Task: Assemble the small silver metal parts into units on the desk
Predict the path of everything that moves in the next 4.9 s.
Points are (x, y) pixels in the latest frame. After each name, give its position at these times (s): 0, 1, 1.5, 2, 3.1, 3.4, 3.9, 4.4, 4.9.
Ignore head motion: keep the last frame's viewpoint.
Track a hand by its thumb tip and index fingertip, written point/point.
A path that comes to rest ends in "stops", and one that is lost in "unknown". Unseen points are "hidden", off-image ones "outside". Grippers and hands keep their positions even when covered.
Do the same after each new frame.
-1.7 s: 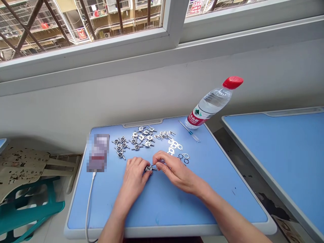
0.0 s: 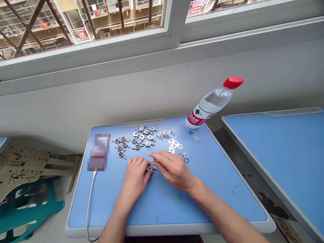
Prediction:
right hand: (156, 161)/(148, 155) (156, 160)/(152, 161) (159, 161)/(148, 153) (160, 161)/(149, 157) (158, 161)/(152, 159) (159, 163)/(151, 161) (160, 163)/(148, 158) (159, 160)/(153, 163) (160, 161)/(151, 161)

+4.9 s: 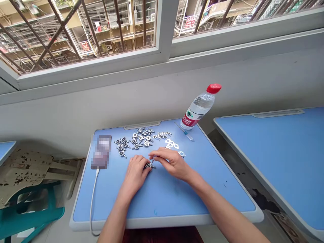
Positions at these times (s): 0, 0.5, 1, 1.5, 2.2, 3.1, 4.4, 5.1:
right hand: (155, 157)/(148, 157) (152, 156)/(152, 159) (156, 156)/(147, 154) (155, 157)/(146, 153) (156, 156)/(146, 152) (155, 158)/(146, 156) (153, 160)/(147, 162) (152, 163)/(141, 160)

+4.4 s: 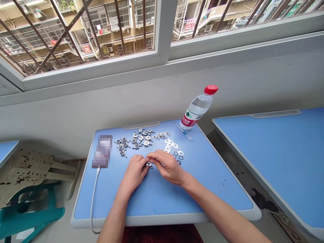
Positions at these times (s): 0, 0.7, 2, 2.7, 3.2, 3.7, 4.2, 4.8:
thin metal screwdriver: (150, 161) hidden (154, 159) (154, 158) (152, 161) (153, 160) (154, 158) (157, 156)
left hand: (147, 165)/(150, 167) (146, 165)/(150, 166) (149, 166)/(152, 163) (145, 166)/(152, 162) (148, 166)/(150, 164) (149, 165)/(152, 164) (149, 162)/(153, 161) (152, 161)/(155, 160)
right hand: (152, 158)/(146, 160) (151, 161)/(141, 158) (158, 150)/(153, 148) (157, 151)/(151, 148) (154, 156)/(146, 155) (156, 154)/(148, 152) (156, 150)/(149, 147) (158, 146)/(151, 144)

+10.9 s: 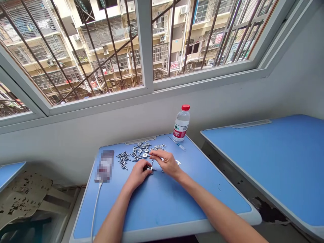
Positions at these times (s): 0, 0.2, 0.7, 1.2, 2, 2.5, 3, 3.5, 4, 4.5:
thin metal screwdriver: (152, 163) (152, 163) (152, 163) (152, 163) (152, 163) (152, 163) (158, 149) hidden hidden hidden
left hand: (150, 171)/(152, 168) (150, 171)/(152, 168) (150, 172)/(150, 166) (150, 171)/(150, 168) (150, 171)/(150, 169) (150, 171)/(150, 169) (148, 173)/(152, 168) (149, 176)/(149, 176) (150, 171)/(154, 167) (149, 170)/(153, 169)
right hand: (152, 156)/(148, 156) (152, 156)/(148, 156) (153, 155)/(148, 154) (152, 156)/(148, 155) (153, 156)/(148, 156) (152, 156)/(148, 156) (160, 151)/(157, 151) (156, 168)/(148, 168) (154, 172)/(155, 172) (153, 169)/(156, 173)

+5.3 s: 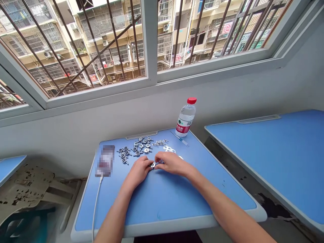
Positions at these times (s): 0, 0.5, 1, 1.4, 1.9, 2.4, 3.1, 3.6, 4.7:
left hand: (151, 166)/(157, 166) (151, 167)/(153, 167) (151, 171)/(152, 168) (152, 168)/(152, 169) (149, 167)/(150, 170) (148, 167)/(150, 171) (147, 166)/(149, 170) (149, 168)/(152, 165) (148, 167)/(150, 169)
right hand: (155, 168)/(156, 167) (152, 169)/(152, 163) (157, 166)/(160, 168) (157, 166)/(158, 168) (159, 164)/(156, 166) (154, 168)/(156, 167) (156, 164)/(157, 165) (156, 163)/(157, 166) (157, 168)/(160, 175)

